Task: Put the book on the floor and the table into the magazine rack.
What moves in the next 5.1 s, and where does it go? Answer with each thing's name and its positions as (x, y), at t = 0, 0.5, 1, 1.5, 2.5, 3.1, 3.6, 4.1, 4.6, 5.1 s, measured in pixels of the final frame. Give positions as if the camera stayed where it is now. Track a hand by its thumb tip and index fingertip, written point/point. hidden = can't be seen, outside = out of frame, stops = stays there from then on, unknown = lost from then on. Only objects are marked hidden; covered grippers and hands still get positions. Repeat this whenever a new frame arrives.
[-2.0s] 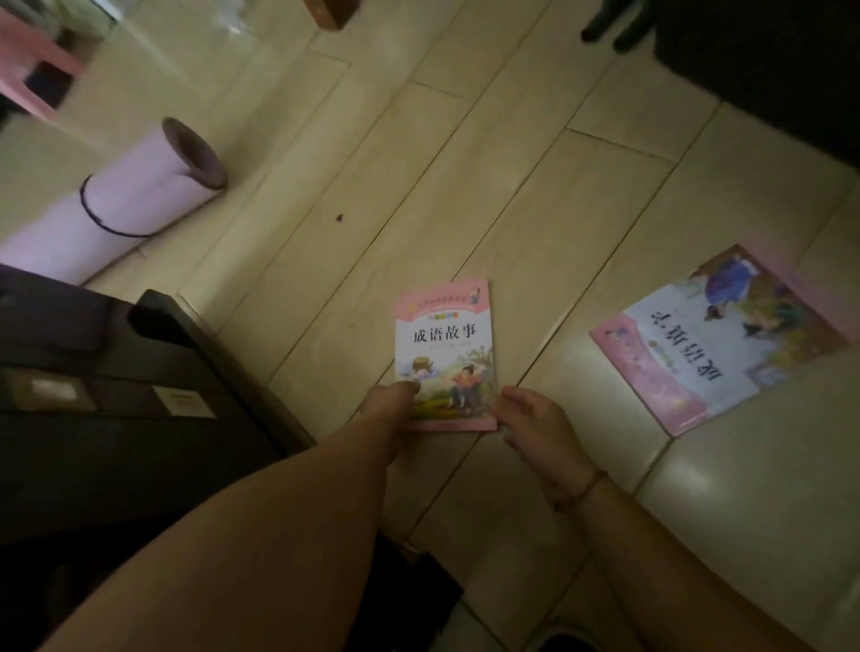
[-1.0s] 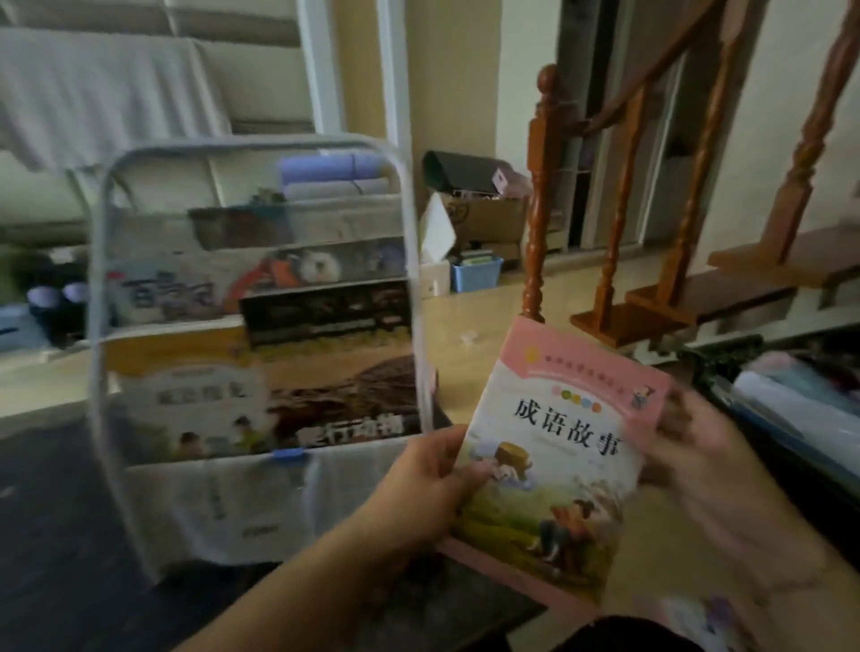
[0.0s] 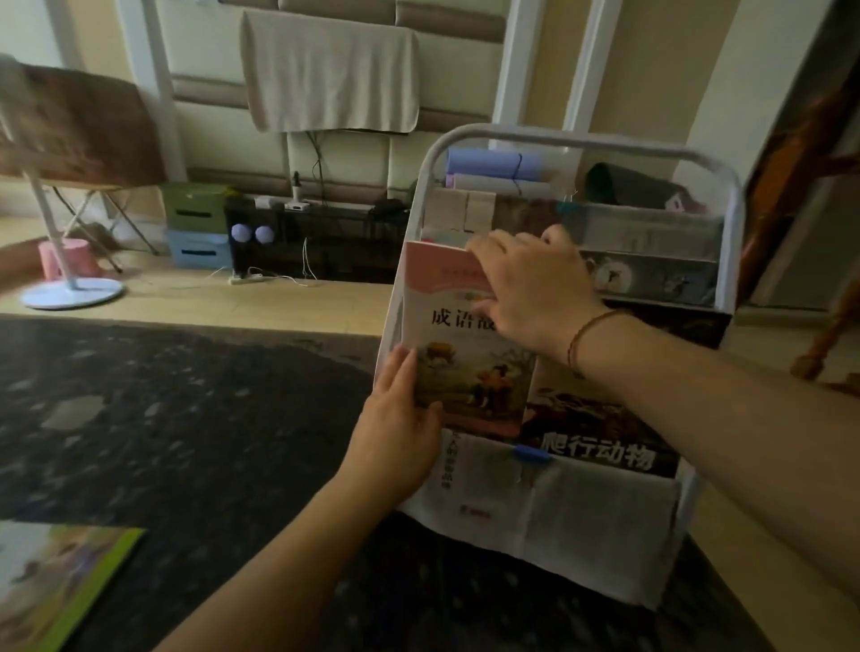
pink idiom story book (成语故事): (469, 343) (455, 376) (507, 356) hidden hidden hidden hidden hidden hidden hidden
green idiom puzzle book: (43, 589) (43, 589) (43, 589) outside outside (449, 349) (474, 341) (466, 374) (467, 378) (471, 371)
left hand: (440, 399)/(420, 334) (446, 435)/(421, 388) (304, 505)/(318, 460) outside outside (398, 378)/(385, 342) (449, 437)/(447, 383) (448, 466)/(444, 415) (456, 324)/(452, 297) (501, 357)/(485, 286)
right hand: (462, 303)/(469, 250) (464, 355)/(468, 287) (398, 379)/(386, 302) outside/(32, 553) (121, 526)/(124, 517) (468, 294)/(448, 249) (478, 292)/(485, 251) (483, 354)/(489, 293) (489, 351)/(488, 303) (572, 416)/(560, 333)

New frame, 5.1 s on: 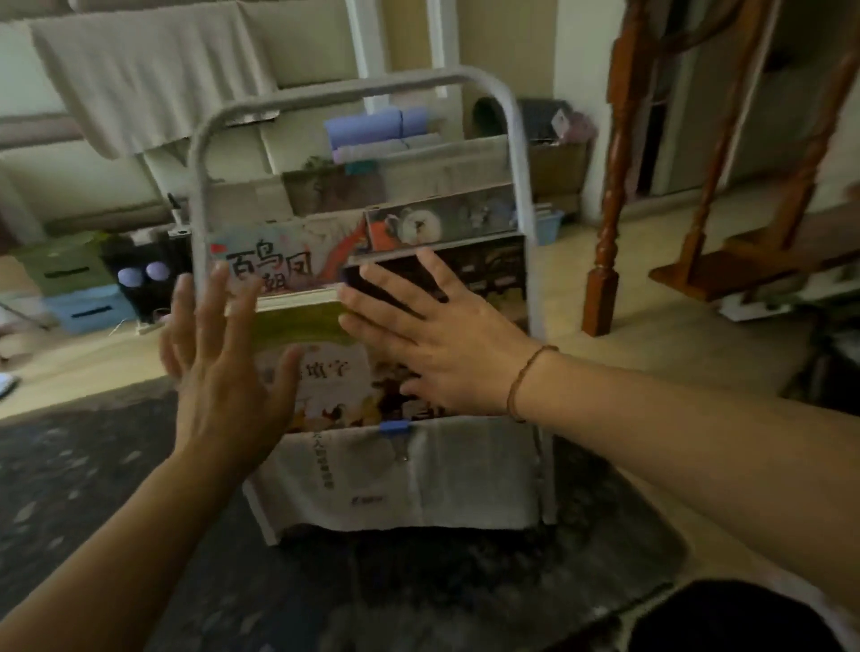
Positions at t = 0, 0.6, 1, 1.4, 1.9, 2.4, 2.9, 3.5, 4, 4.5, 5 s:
pink idiom puzzle book (成语填字): hidden outside (823, 602) (818, 603) outside outside (187, 427) (122, 351) (141, 368) (169, 368) (165, 375)
left hand: (301, 351)/(261, 283) (783, 528)/(784, 508) (754, 566)/(749, 544) (733, 586)/(719, 565) (805, 510)/(781, 531) (705, 432)/(715, 424) (346, 437)/(363, 420) (249, 399)/(168, 336) (270, 415)/(175, 342) (271, 423)/(184, 340) (241, 358)/(206, 233)
right hand: (401, 383)/(348, 308) (759, 517)/(760, 501) (816, 627)/outside (838, 635)/outside (839, 567)/(842, 551) (834, 405)/(845, 316) (391, 401)/(364, 287) (224, 302)/(204, 223) (267, 335)/(224, 234) (338, 422)/(287, 306) (331, 388)/(262, 266)

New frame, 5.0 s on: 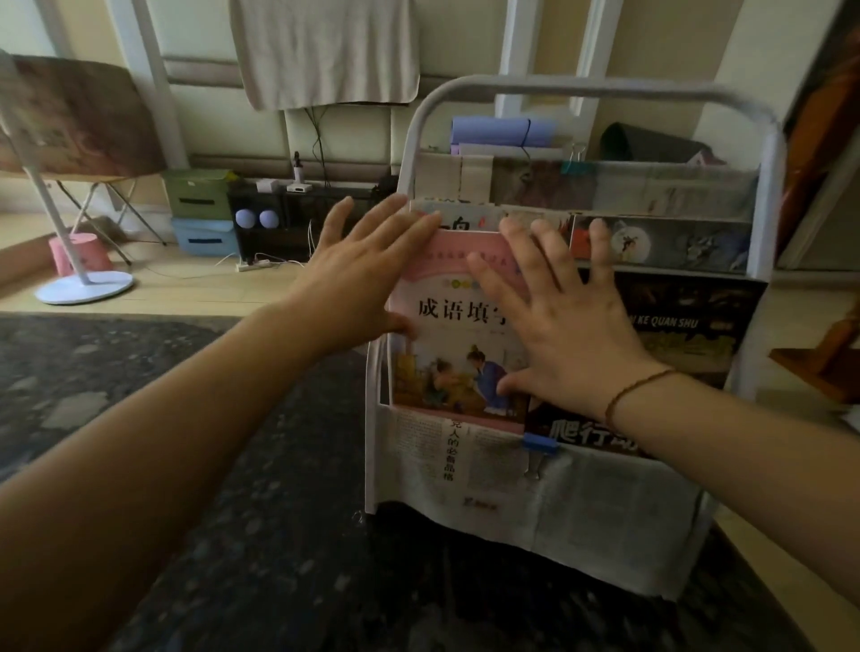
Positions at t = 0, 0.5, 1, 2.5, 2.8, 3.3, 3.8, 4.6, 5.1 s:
pink idiom puzzle book (成语填字): (460, 336) (460, 362) (448, 367) hidden hidden hidden hidden (514, 318) (514, 318)
orange idiom story book (成语故事): hidden hidden hidden outside outside outside (416, 306) (435, 323) (432, 325)
left hand: (420, 327)/(434, 199) (420, 357)/(435, 264) (422, 362)/(434, 266) unknown
right hand: (497, 384)/(483, 245) (491, 347)/(505, 271) (494, 357)/(503, 288) outside outside outside (456, 379)/(498, 319) (485, 383)/(498, 350) (484, 377)/(494, 345)

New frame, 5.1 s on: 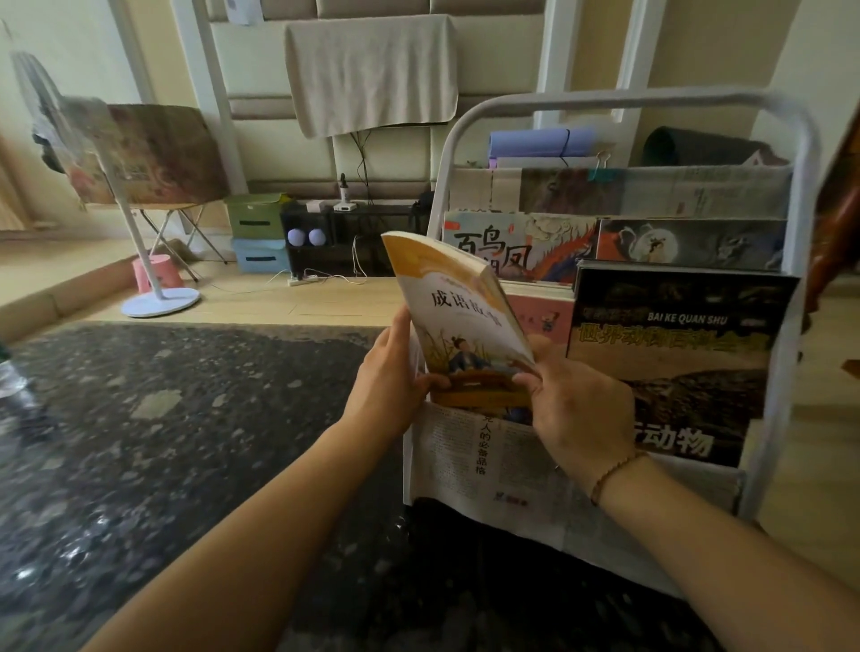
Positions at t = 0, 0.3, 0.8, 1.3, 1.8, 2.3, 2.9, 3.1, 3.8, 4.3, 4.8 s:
orange idiom story book (成语故事): (465, 327) (466, 328) (481, 324) (494, 329) (488, 330) (491, 322) (492, 330) (493, 336) (490, 365) (481, 367) (481, 367)
white magazine rack with newspaper pockets: (598, 339) (598, 339) (598, 339) (598, 339) (598, 339) (598, 339) (598, 339) (598, 339) (598, 339) (598, 339) (576, 336)
left hand: (446, 378)/(415, 299) (448, 383)/(413, 296) (456, 373)/(406, 261) (459, 333)/(459, 226) (446, 334)/(457, 226) (446, 331)/(460, 224) (458, 334)/(474, 228) (461, 341)/(468, 236) (505, 331)/(488, 271) (437, 398)/(384, 326) (418, 500)/(419, 457)
right hand: (514, 375)/(523, 344) (514, 374)/(522, 344) (523, 392)/(574, 293) (549, 376)/(552, 234) (540, 374)/(554, 237) (538, 428)/(559, 292) (520, 318)/(561, 205) (520, 325)/(547, 242) (517, 322)/(532, 291) (669, 420)/(748, 337) (691, 561)/(727, 512)

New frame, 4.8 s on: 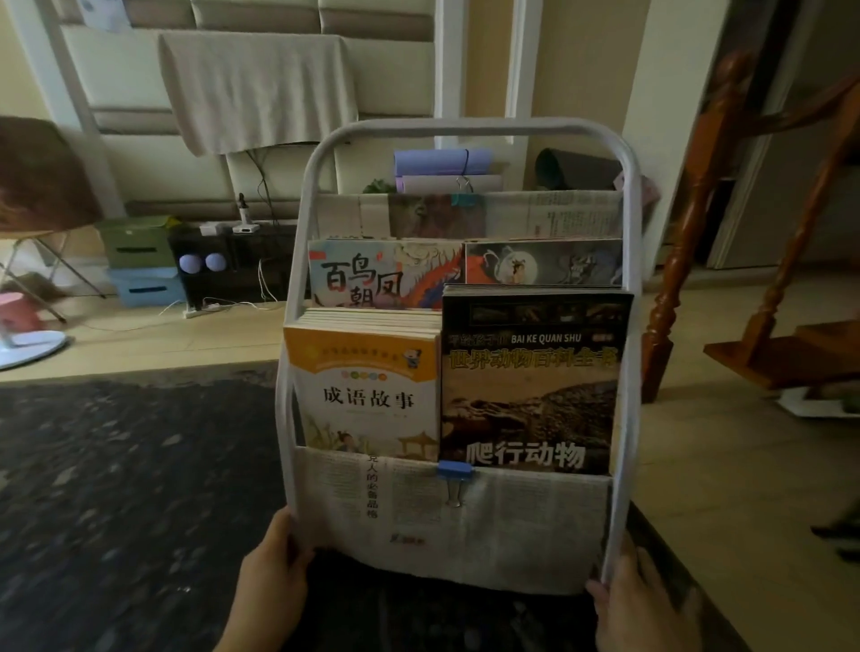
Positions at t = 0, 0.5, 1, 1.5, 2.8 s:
white magazine rack with newspaper pockets: (460, 360) (458, 345) (453, 311) (451, 288) (455, 282)
left hand: (309, 561)/(311, 510) (340, 549)/(332, 512) (364, 504)/(370, 486) (370, 449)/(373, 439) (369, 447)/(368, 433)
right hand: (586, 568)/(614, 511) (588, 530)/(592, 500) (566, 470)/(567, 456) (548, 421)/(550, 423) (555, 418)/(555, 421)

